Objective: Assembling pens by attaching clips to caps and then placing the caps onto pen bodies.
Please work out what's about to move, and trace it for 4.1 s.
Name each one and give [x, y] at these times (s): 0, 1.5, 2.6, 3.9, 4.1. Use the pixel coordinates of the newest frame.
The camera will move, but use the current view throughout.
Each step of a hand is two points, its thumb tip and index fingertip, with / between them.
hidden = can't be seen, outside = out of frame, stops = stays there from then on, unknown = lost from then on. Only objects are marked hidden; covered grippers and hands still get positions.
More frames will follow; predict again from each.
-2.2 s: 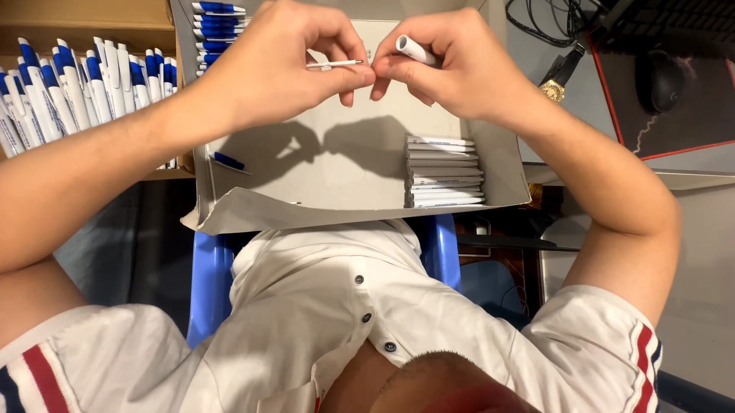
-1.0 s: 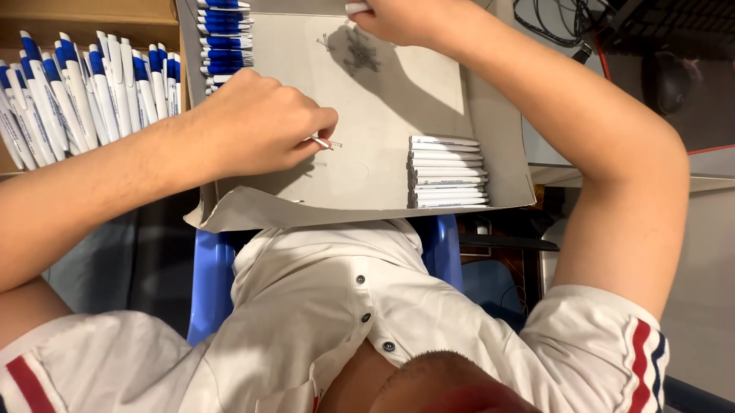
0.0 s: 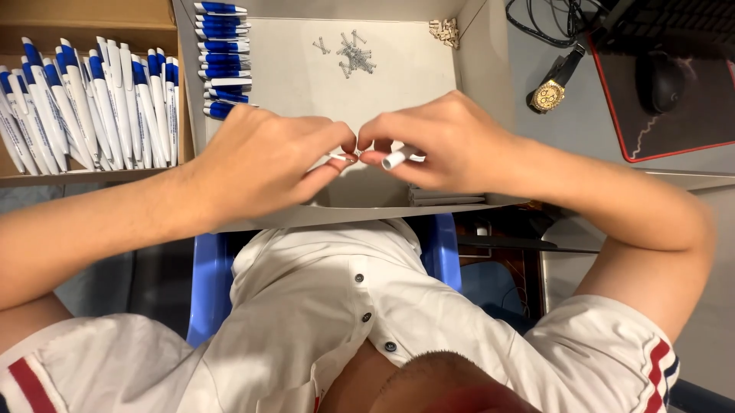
white pen barrel: [399, 157] [407, 183] [413, 176] stops
small metal spring: [357, 155] [376, 165] stops
left hand: [345, 156]/[335, 147] [362, 174]/[355, 164] [367, 160]/[354, 156] stops
right hand: [370, 155]/[365, 150] [404, 156]/[383, 164] [422, 149]/[388, 152] [405, 144]/[387, 150] [391, 155]/[388, 153]

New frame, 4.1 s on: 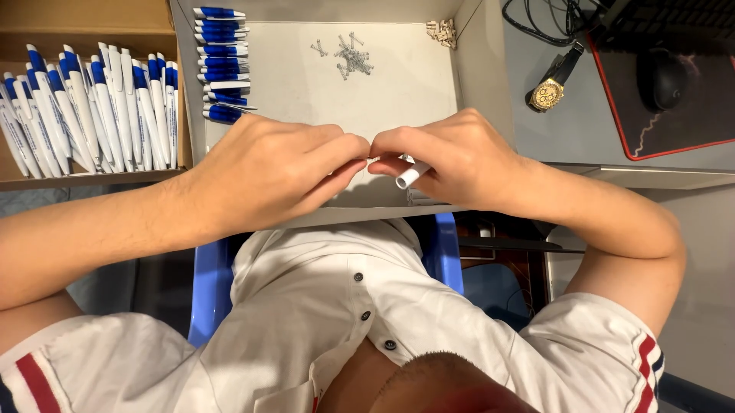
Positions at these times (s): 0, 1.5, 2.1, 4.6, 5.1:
white pen barrel: [412, 174] [382, 164] [376, 170] hidden hidden
left hand: [361, 161]/[351, 156] [327, 147]/[356, 154] [347, 155]/[330, 168] [329, 161]/[349, 167] [334, 160]/[356, 164]
right hand: [385, 156]/[382, 154] [376, 176]/[374, 169] [370, 181]/[391, 169] unknown

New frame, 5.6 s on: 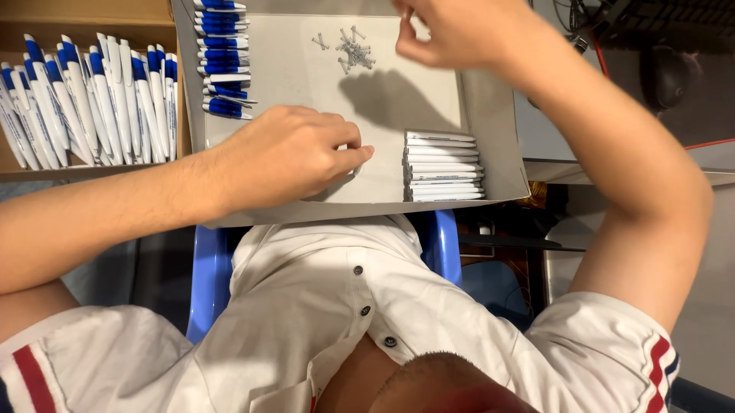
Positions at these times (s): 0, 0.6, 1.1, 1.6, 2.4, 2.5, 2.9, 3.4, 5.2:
left hand: [337, 152]/[356, 153] [360, 159]/[359, 155] [354, 164]/[355, 165] stops

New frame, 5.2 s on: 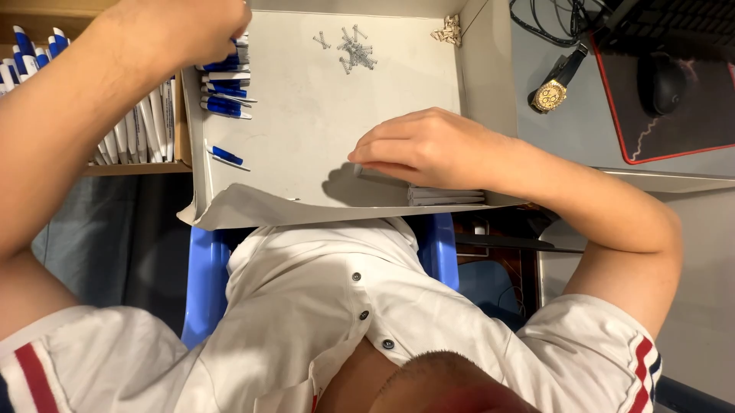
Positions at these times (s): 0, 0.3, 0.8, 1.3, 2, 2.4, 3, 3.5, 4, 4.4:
blue pen cap with white clip: hidden hidden hidden [254, 73] [338, 104] [353, 139] stops
right hand: [366, 164]/[357, 164] [364, 171]/[349, 162] [369, 168]/[361, 160] [380, 152]/[365, 143] [390, 130]/[375, 115] [379, 153]/[374, 149] [380, 144]/[373, 137] [378, 152]/[373, 141] [378, 153]/[372, 139] [379, 150]/[383, 142]

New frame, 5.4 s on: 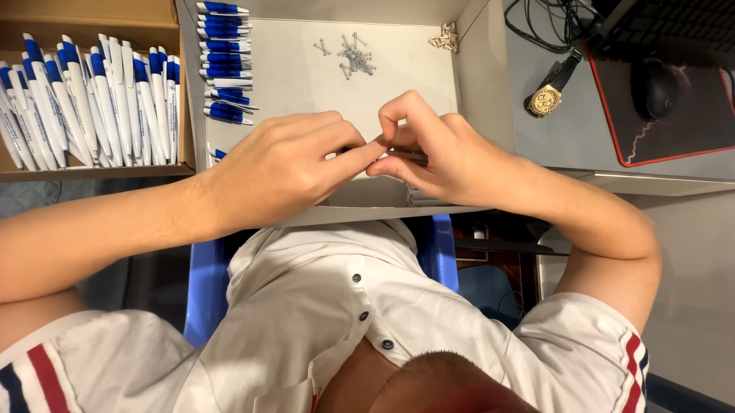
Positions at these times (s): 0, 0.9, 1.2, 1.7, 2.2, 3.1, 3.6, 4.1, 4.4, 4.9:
white pen barrel: [404, 154] [389, 163] [392, 163] [387, 142] [395, 148] [398, 155] [399, 159] [401, 158] [400, 161] [398, 169]
blue pen cap with white clip: hidden [311, 168] [313, 175] [309, 150] [318, 154] [313, 163] [314, 166] [316, 165] [316, 169] [318, 173]
left hand: [357, 147]/[372, 151] [321, 177]/[324, 158] [324, 183]/[328, 154] [331, 154]/[328, 135] [342, 158]/[337, 144] [336, 165]/[333, 155] [336, 167]/[337, 157] [342, 174]/[335, 153] [343, 177]/[336, 158] [345, 178]/[340, 162]
right hand: [374, 169]/[398, 137] [440, 162]/[440, 155] [442, 153]/[437, 148] [438, 135]/[426, 142] [451, 135]/[442, 164] [443, 157]/[441, 126] [438, 152]/[440, 148] [442, 151]/[436, 157] [443, 152]/[434, 167] [458, 154]/[461, 204]

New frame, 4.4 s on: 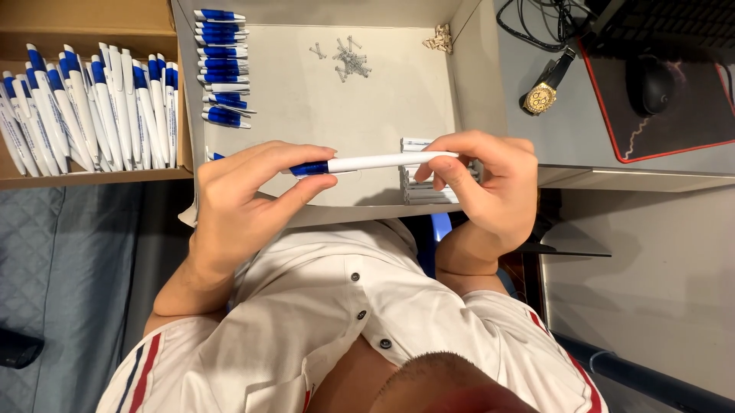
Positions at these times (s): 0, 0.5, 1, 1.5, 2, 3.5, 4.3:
left hand: [336, 176]/[328, 157] [338, 177]/[332, 162] [334, 175]/[324, 154] [324, 169]/[316, 147] [324, 167]/[311, 143] [335, 174]/[321, 158] [337, 172]/[323, 155]
right hand: [434, 150]/[426, 165] [450, 152]/[455, 201] [442, 152]/[432, 178] [429, 155]/[435, 149] [435, 156]/[431, 153] [436, 155]/[428, 183] [438, 153]/[433, 187]

